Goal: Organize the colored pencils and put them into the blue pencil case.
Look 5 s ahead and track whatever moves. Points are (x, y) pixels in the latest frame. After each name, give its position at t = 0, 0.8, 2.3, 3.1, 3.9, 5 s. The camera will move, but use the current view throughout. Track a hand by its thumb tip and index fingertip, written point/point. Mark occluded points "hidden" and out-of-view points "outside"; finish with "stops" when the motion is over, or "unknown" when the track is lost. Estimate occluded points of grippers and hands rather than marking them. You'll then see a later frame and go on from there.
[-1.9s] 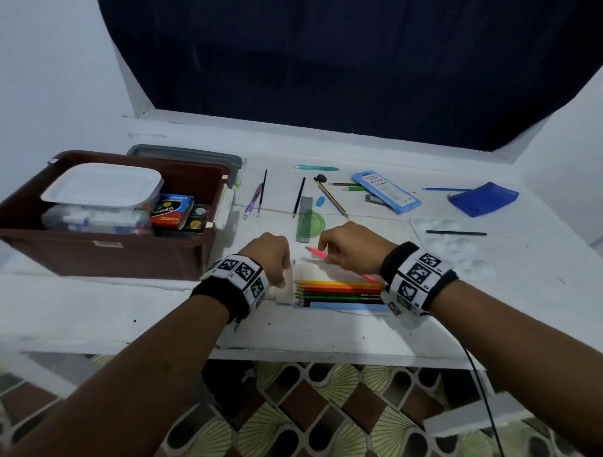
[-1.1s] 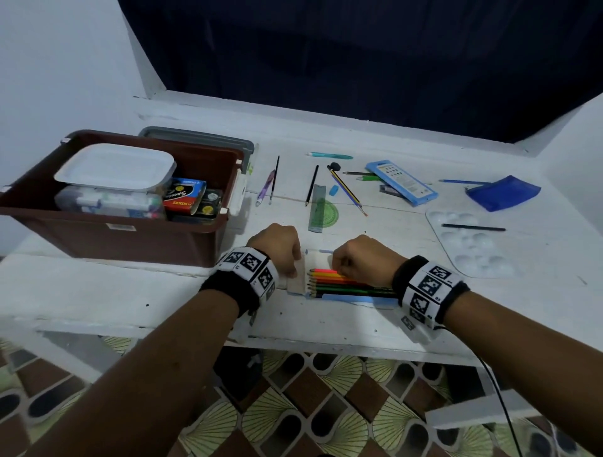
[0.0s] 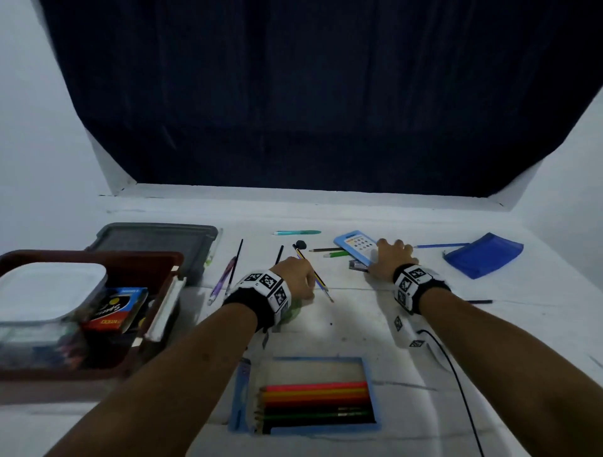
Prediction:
brown pencil: (332, 249) (356, 245) (347, 246) (313, 351) (331, 368) (325, 373)
blue pencil: (443, 245) (443, 245) (423, 243) (390, 331) (392, 374) (390, 372)
blue pencil case sleeve: (366, 250) (403, 256) (403, 263) stops
left hand: (312, 298)/(312, 292) (334, 248)/(332, 250) (337, 253)/(335, 254) (282, 349)/(300, 347) (307, 369)/(317, 362) (302, 363)/(294, 373)
right hand: (368, 269)/(379, 251) (419, 280)/(412, 270) (434, 238)/(432, 239) (404, 327)/(400, 325) (411, 377)/(405, 377) (410, 381)/(404, 377)

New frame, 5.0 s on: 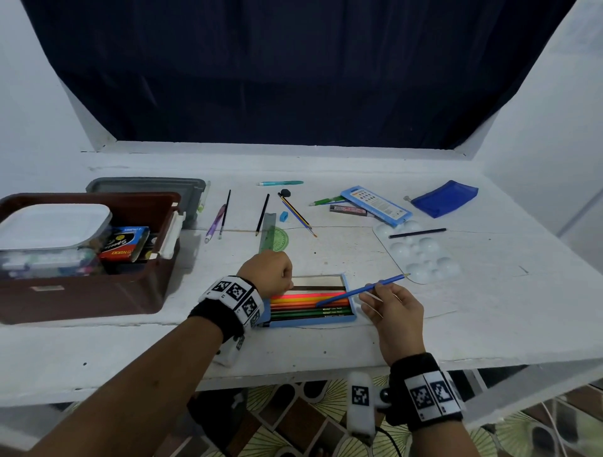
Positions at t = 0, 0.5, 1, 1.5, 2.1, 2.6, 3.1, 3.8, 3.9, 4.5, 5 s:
blue pencil: (363, 289) (354, 268) (301, 266) (299, 279) (292, 288) (297, 290) (303, 291) stops
dark purple pencil: (418, 233) (418, 233) (418, 233) (418, 233) (418, 233) (418, 233) (418, 233) (418, 233) (418, 233) (414, 237) (404, 190)
blue pencil case tray: (306, 302) (306, 305) (299, 304) (297, 301) (293, 301) (296, 312) (294, 300) (300, 307) stops
left hand: (289, 283)/(284, 290) (284, 300)/(275, 283) (276, 300)/(268, 274) (252, 300)/(255, 266) (242, 305)/(243, 282) (241, 308)/(243, 286) (241, 307)/(240, 284) (329, 259)/(327, 247) (347, 255)/(345, 241) (364, 253)/(356, 229) (363, 250)/(355, 225)
right hand: (377, 285)/(373, 284) (368, 262)/(363, 262) (287, 257)/(281, 257) (291, 280)/(288, 278) (278, 286)/(275, 292) (260, 315)/(260, 318) (295, 305)/(288, 307) (384, 264)/(381, 266) (404, 251)/(402, 256) (432, 235)/(430, 236) (412, 200)/(399, 197)

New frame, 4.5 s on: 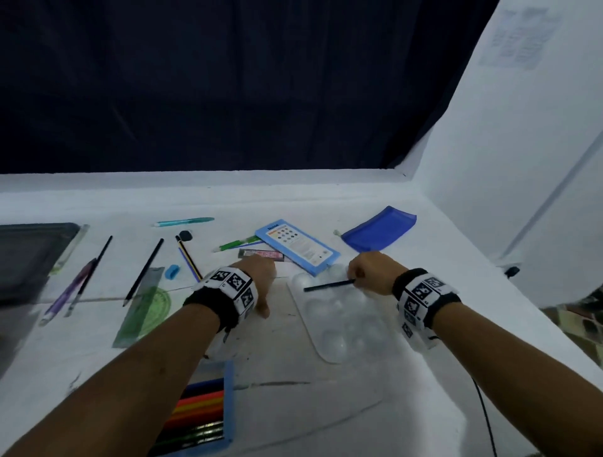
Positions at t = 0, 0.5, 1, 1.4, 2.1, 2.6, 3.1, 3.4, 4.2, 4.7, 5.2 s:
dark purple pencil: (337, 284) (310, 235) (248, 256) (210, 262) (248, 309) (263, 402) (257, 431) (228, 419) (31, 433) (101, 429) outside
black pencil: (143, 271) (143, 271) (143, 271) (140, 266) (125, 341) (130, 404) (125, 434) outside stops
left hand: (272, 314)/(268, 278) (272, 309)/(267, 273) (206, 286)/(204, 281) (137, 279)/(121, 272) (118, 326)/(131, 330) (130, 376)/(140, 376) (140, 388)/(156, 381) (96, 400)/(106, 380) (83, 399)/(70, 392) (68, 402)/(69, 398) (75, 405)/(70, 399)
right hand: (358, 279)/(355, 281) (320, 247)/(303, 245) (258, 245)/(251, 243) (232, 248)/(226, 253) (283, 290)/(277, 295) (305, 358)/(298, 369) (297, 378)/(289, 388) (286, 354)/(274, 347) (113, 352)/(125, 355) (170, 367)/(158, 380) (170, 357)/(164, 354)

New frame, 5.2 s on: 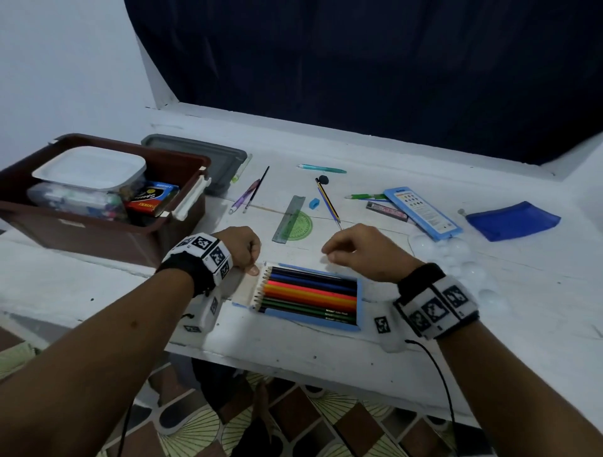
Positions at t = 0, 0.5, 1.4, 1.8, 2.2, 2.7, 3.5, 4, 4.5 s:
blue pencil case tray: (306, 295) (304, 295) (308, 295) (307, 299) (356, 309) (395, 308) (398, 310) (397, 309) (405, 312)
blue pencil case sleeve: (422, 212) (422, 212) (422, 212) (422, 212) (422, 212) (422, 212) (414, 213) (437, 195) (349, 234)
left hand: (248, 269)/(251, 262) (261, 275)/(251, 268) (269, 322)/(263, 283) (272, 322)/(264, 290) (318, 313)/(323, 282) (411, 264)/(412, 264) (433, 244)/(433, 238) (442, 196)/(444, 196) (319, 207)/(312, 185)
right hand: (330, 255)/(323, 253) (353, 324)/(362, 315) (352, 318)/(350, 303) (331, 328)/(347, 319) (358, 346)/(367, 304) (397, 346)/(410, 312) (414, 351)/(426, 313) (413, 352)/(424, 313) (412, 351)/(417, 313)

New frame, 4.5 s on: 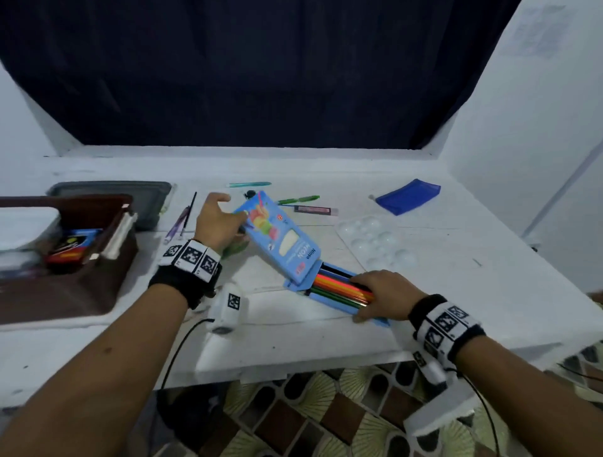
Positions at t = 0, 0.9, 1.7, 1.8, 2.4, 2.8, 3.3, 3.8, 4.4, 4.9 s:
blue pencil case tray: (339, 290) (310, 296) (307, 288) (301, 286) (305, 286) (310, 290) (305, 296) (311, 292) (331, 297) (354, 295)
blue pencil case sleeve: (280, 237) (240, 275) (199, 293) (199, 294) (207, 297) (216, 297) (224, 298) (225, 296) (281, 301) (301, 295)
left hand: (245, 220)/(234, 202) (253, 316)/(252, 284) (231, 324)/(231, 274) (232, 325)/(233, 273) (244, 320)/(241, 276) (254, 325)/(245, 289) (259, 325)/(251, 288) (264, 325)/(253, 286) (322, 329)/(304, 296) (338, 323)/(323, 288)
right hand: (349, 319)/(348, 288) (296, 325)/(322, 327) (272, 312)/(255, 282) (273, 310)/(257, 286) (266, 309)/(265, 296) (267, 316)/(273, 293) (268, 317)/(273, 293) (347, 279)/(351, 276) (337, 296)/(343, 284) (349, 297)/(364, 287)

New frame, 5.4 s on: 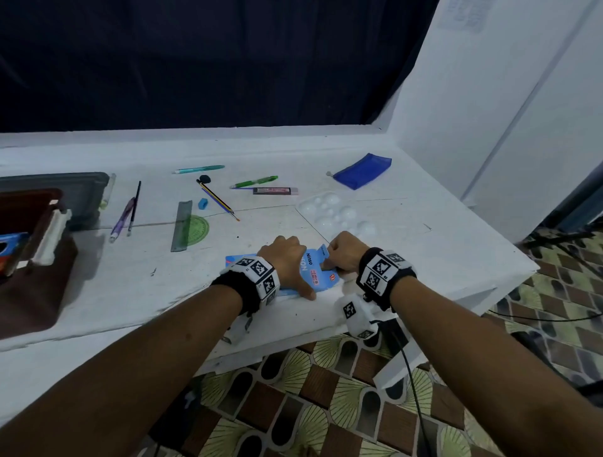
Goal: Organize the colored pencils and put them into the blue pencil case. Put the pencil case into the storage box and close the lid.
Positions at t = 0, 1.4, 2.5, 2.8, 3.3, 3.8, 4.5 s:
blue pencil case sleeve: (281, 273) (248, 206) outside outside outside outside outside
left hand: (316, 298)/(301, 265) (197, 228)/(204, 229) outside outside outside outside outside
right hand: (321, 268)/(332, 263) (255, 192)/(251, 189) outside outside outside outside outside/(8, 197)

